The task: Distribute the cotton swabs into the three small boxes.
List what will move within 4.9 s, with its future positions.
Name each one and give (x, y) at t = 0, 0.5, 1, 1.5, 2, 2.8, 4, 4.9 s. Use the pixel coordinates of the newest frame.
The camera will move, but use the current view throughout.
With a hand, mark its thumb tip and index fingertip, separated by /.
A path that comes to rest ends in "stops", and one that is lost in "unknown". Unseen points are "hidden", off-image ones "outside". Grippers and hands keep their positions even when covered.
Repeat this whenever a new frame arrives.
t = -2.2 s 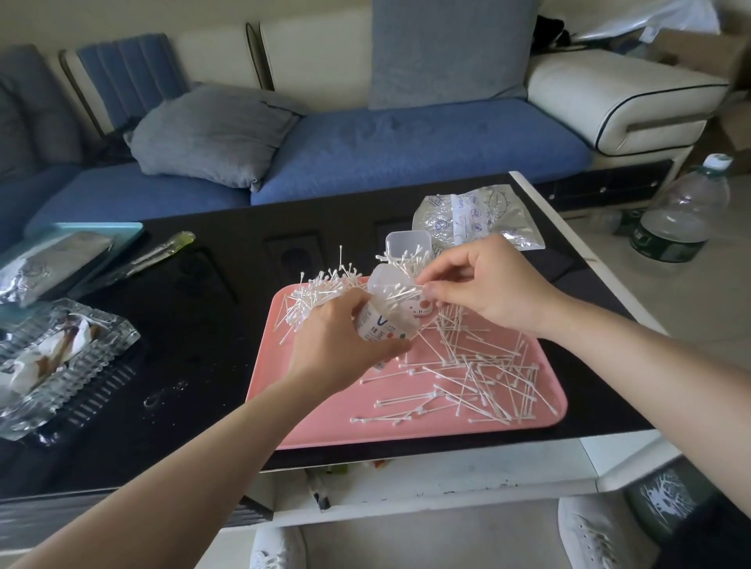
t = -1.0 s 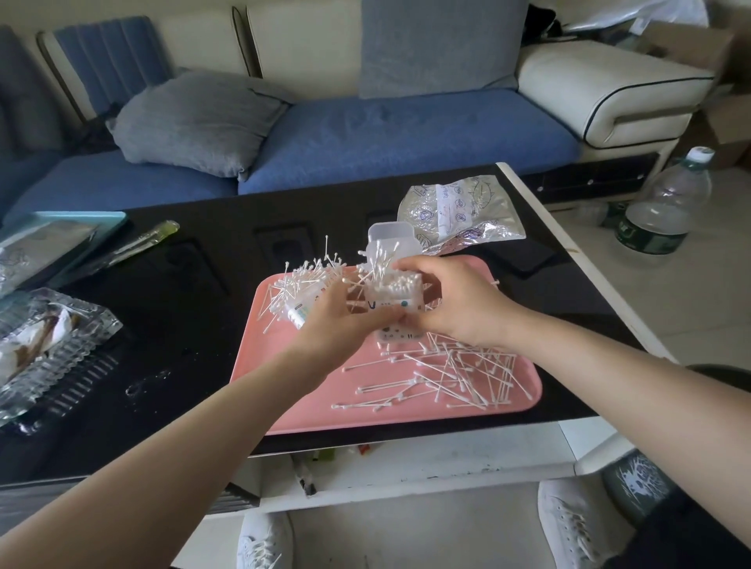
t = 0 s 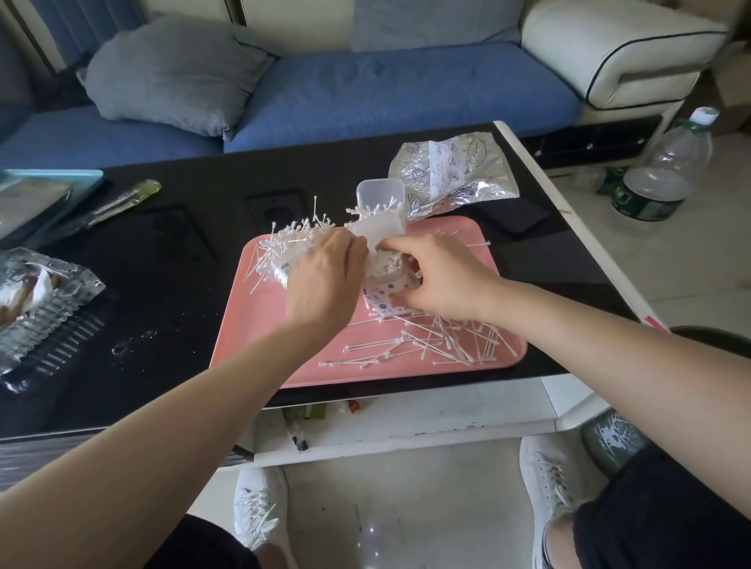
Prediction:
small patterned flip-lid box: (387, 282) (392, 279) (389, 279) (385, 269) (390, 257) (393, 261) (393, 255) (388, 257)
left hand: (360, 238)/(356, 259) (362, 253)/(357, 244) (370, 269)/(355, 261) (361, 243)/(356, 256) (346, 242)/(352, 262) (346, 242)/(348, 240) (367, 221)/(350, 191) (385, 230)/(390, 261)
right hand: (391, 299)/(379, 261) (388, 302)/(381, 248) (395, 297)/(377, 247) (390, 288)/(376, 231) (395, 278)/(381, 225) (397, 277)/(384, 227) (395, 276)/(392, 225) (387, 282)/(381, 236)

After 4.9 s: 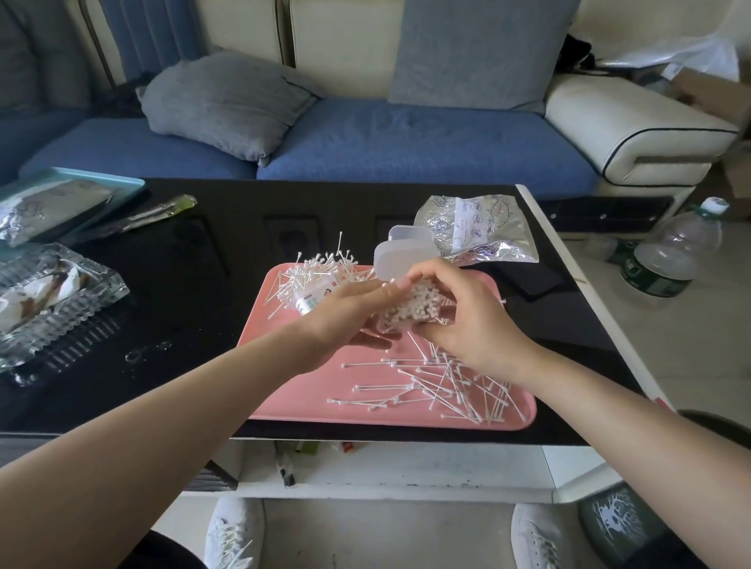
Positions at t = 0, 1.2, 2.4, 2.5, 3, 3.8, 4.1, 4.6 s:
small patterned flip-lid box: (411, 305) (336, 334) stops
bunch of white cotton swabs: (447, 384) (447, 384) (456, 365) (458, 365) (450, 362) (453, 353) (456, 350) (459, 346)
left hand: (413, 281)/(411, 309) (341, 315)/(335, 317) (394, 362)/(394, 338) (417, 381)/(418, 350) (425, 362)/(436, 357) (433, 364)/(454, 322) (445, 388)/(446, 326) (455, 367)/(442, 346)
right hand: (406, 329)/(407, 285) (377, 360)/(370, 321) (473, 387)/(458, 325) (504, 401)/(467, 340) (470, 377)/(462, 356) (470, 384)/(446, 352) (484, 358)/(467, 308) (526, 328)/(530, 330)

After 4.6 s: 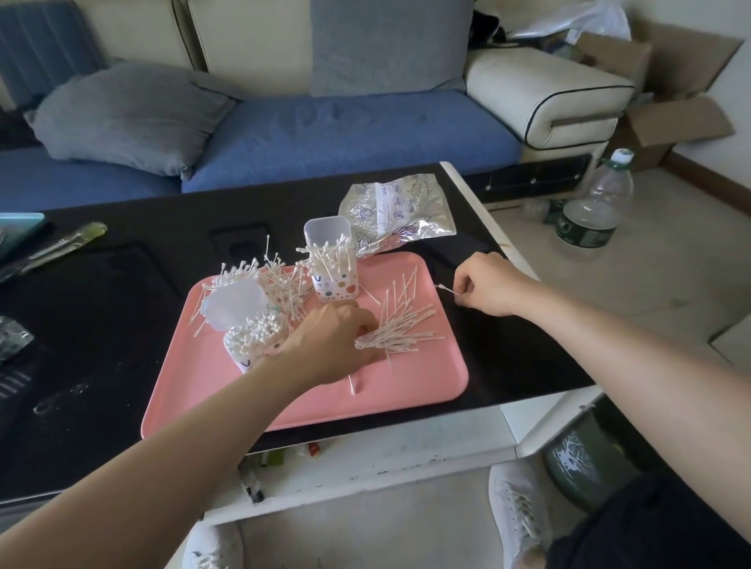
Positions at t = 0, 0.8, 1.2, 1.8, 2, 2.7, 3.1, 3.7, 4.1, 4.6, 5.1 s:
small patterned flip-lid box: (255, 340) (255, 340) (255, 340) (255, 340) (255, 340) (255, 340) (255, 340) (255, 340) (255, 340) (247, 343) (295, 327)
bunch of white cotton swabs: (393, 328) (368, 343) (353, 345) (366, 300) (363, 290) (364, 285) (390, 286) (401, 284) (365, 288) (351, 270) (367, 243)
left hand: (389, 350)/(377, 332) (365, 366)/(356, 329) (343, 352)/(354, 336) (355, 301)/(363, 292) (344, 295)/(367, 274) (327, 275)/(332, 287) (338, 268)/(347, 289) (345, 301)/(333, 316) (198, 354)/(199, 341) (276, 360)/(229, 306) (317, 345)/(284, 287)
right hand: (455, 299)/(457, 301) (370, 352)/(364, 327) (362, 341)/(371, 332) (359, 323)/(360, 323) (350, 309)/(353, 320) (360, 302)/(375, 314) (360, 277)/(356, 277) (365, 277)/(365, 284) (330, 286)/(338, 299) (318, 270)/(329, 291) (333, 243)/(342, 260)

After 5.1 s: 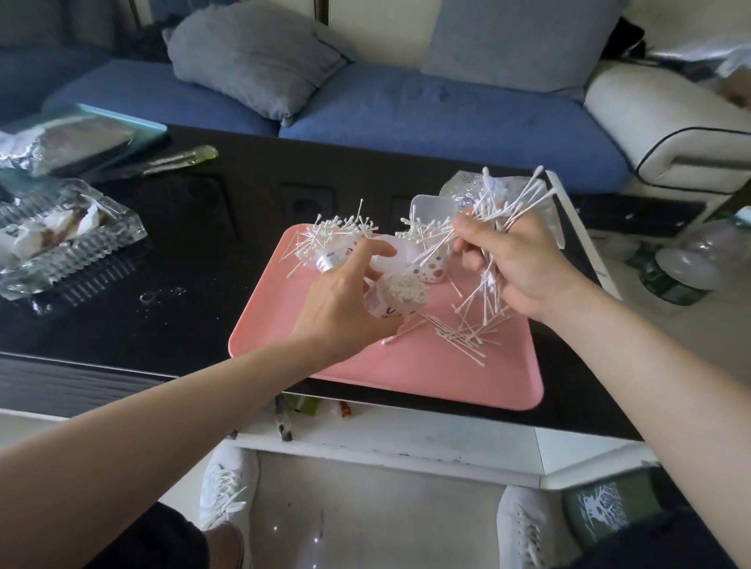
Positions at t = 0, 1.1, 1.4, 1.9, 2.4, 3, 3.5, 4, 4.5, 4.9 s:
bunch of white cotton swabs: (496, 232) (444, 257) (476, 254) (441, 252) (472, 245) (468, 255) (447, 271) (448, 272) (441, 268) (448, 265)
left hand: (406, 317)/(390, 253) (415, 315)/(402, 250) (412, 309)/(398, 246) (411, 308)/(399, 242) (410, 300)/(391, 237) (407, 317)/(388, 266) (403, 279)/(380, 260) (393, 280)/(383, 275) (388, 257)/(384, 239) (390, 238)/(389, 230)
right hand: (455, 224)/(462, 242) (410, 280)/(416, 275) (429, 251)/(437, 264) (406, 267)/(412, 273) (425, 248)/(431, 257) (421, 253)/(424, 252) (403, 287)/(411, 283) (405, 284)/(415, 287) (408, 286)/(414, 283) (418, 283)/(418, 277)

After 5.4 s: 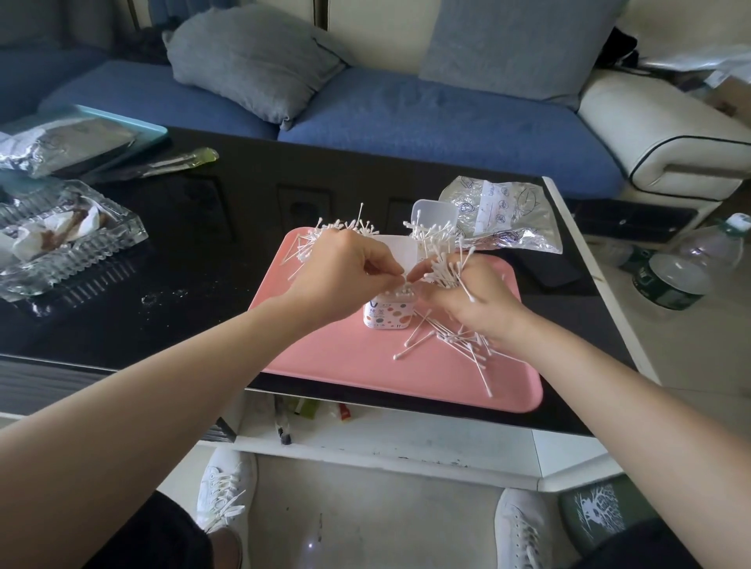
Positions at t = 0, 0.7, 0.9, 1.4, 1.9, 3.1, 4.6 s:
small patterned flip-lid box: (390, 303) (391, 298) (391, 298) (390, 297) (390, 297) (389, 306) (353, 302)
bunch of white cotton swabs: (448, 271) (445, 279) (447, 286) (439, 284) (437, 272) (435, 265) (461, 330)
left hand: (397, 279)/(396, 275) (390, 264)/(378, 279) (395, 269)/(375, 281) (396, 267)/(375, 282) (384, 264)/(371, 281) (388, 274)/(370, 298) (353, 313)/(354, 244)
right hand: (414, 287)/(413, 279) (402, 277)/(422, 282) (402, 272)/(420, 295) (401, 270)/(418, 292) (388, 270)/(410, 291) (403, 267)/(414, 290) (431, 282)/(445, 209)

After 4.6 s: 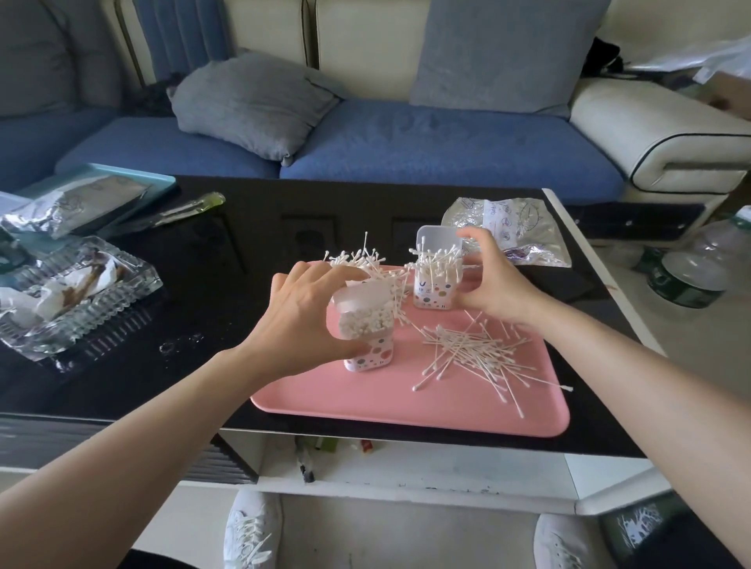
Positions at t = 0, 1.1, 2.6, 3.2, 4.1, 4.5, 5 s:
small patterned flip-lid box: (367, 336) (302, 319) stops
small patterned flip-lid box: (438, 279) (431, 305) (439, 306) (418, 292) (421, 295) (417, 292) (424, 292)
left hand: (369, 346)/(364, 278) (427, 333)/(413, 254) (437, 330)/(453, 261) (416, 314)/(418, 269) (415, 321)/(423, 277) (408, 319)/(418, 270) (415, 318)/(422, 267)
right hand: (443, 308)/(450, 235) (447, 329)/(440, 280) (438, 286)/(437, 270) (456, 281)/(453, 267) (423, 304)/(424, 277) (450, 294)/(446, 287) (454, 272)/(453, 259)

